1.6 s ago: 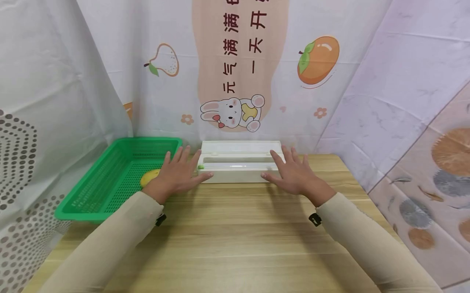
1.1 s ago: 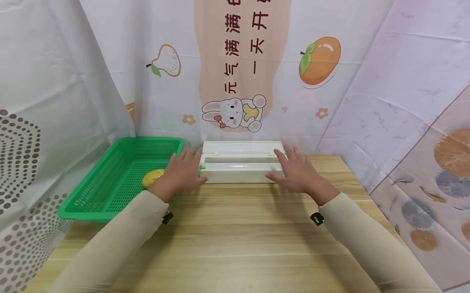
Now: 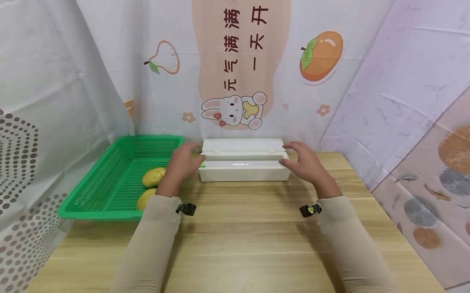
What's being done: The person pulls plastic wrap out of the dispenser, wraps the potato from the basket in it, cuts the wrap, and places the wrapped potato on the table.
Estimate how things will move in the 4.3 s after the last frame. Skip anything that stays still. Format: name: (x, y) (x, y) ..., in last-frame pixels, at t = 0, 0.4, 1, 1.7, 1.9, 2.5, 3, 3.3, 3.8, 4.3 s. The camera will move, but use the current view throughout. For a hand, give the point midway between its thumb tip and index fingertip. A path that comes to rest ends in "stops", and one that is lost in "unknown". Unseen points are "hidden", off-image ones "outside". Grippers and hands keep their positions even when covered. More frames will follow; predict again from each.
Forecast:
left hand: (200, 151) (203, 152) (206, 160) (206, 165) (206, 165) (206, 163) (205, 162) stops
right hand: (282, 154) (282, 156) (282, 161) (280, 165) (280, 165) (281, 163) (284, 161) stops

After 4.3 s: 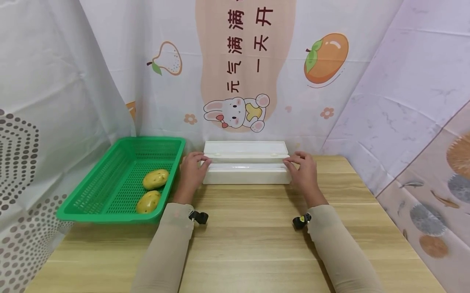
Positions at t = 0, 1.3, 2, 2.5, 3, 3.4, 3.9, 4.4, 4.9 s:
clear plastic wrap sheet: (247, 165) (248, 161) (249, 159) (248, 158) (249, 155) (250, 154) (249, 152) stops
left hand: (207, 160) (207, 155) (206, 150) (206, 145) (206, 143) (205, 143) (204, 139) (204, 135) (203, 132)
right hand: (285, 163) (289, 156) (290, 152) (292, 149) (293, 146) (293, 143) (294, 140) (297, 137) (299, 133)

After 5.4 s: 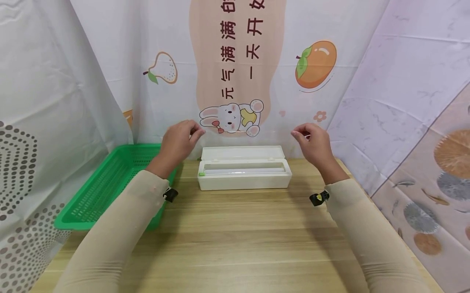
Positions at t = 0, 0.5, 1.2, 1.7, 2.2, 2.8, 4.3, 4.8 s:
clear plastic wrap sheet: (246, 151) (246, 148) (247, 145) (247, 143) (248, 141) (247, 139) stops
left hand: (199, 133) (198, 128) (197, 122) (197, 118) (196, 114) (195, 112) (191, 102) (189, 106)
right hand: (293, 132) (294, 128) (297, 121) (299, 118) (300, 115) (301, 112) (305, 103) (310, 108)

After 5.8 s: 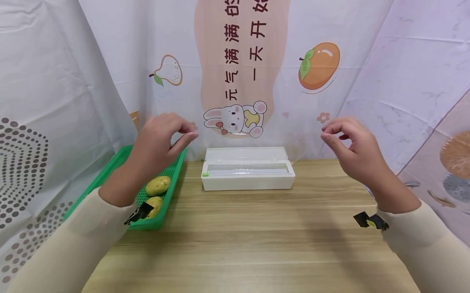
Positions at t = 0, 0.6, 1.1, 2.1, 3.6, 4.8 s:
clear plastic wrap sheet: (255, 151) (256, 172) (256, 196) (251, 215) (251, 220) (252, 221)
left hand: (191, 135) (189, 178) (191, 225) (197, 258) (204, 258) (202, 257)
right hand: (326, 137) (331, 176) (330, 212) (310, 249) (298, 245) (292, 229)

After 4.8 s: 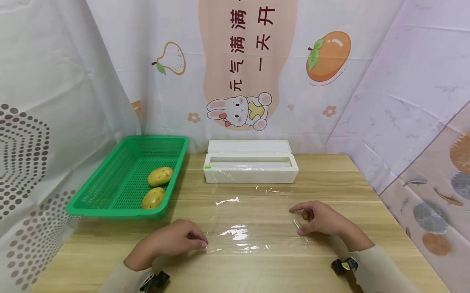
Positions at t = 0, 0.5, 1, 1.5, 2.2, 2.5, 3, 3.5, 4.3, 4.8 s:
left hand: (204, 249) (204, 246) (196, 219) (177, 173) (160, 141) (157, 138) (158, 144) (158, 150) (162, 160) (163, 168)

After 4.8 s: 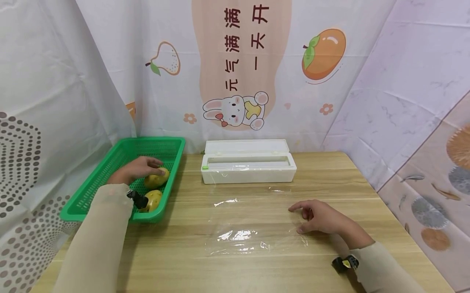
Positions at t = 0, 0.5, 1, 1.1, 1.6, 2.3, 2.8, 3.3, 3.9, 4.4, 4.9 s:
yellow potato: (157, 177) (158, 177) (158, 177) (158, 176) (159, 171) (159, 161) (156, 150) (154, 143) (157, 144) (170, 145) (195, 152)
left hand: (160, 170) (160, 174) (159, 174) (159, 174) (158, 167) (157, 158) (153, 145) (148, 138) (150, 141) (165, 143) (189, 152)

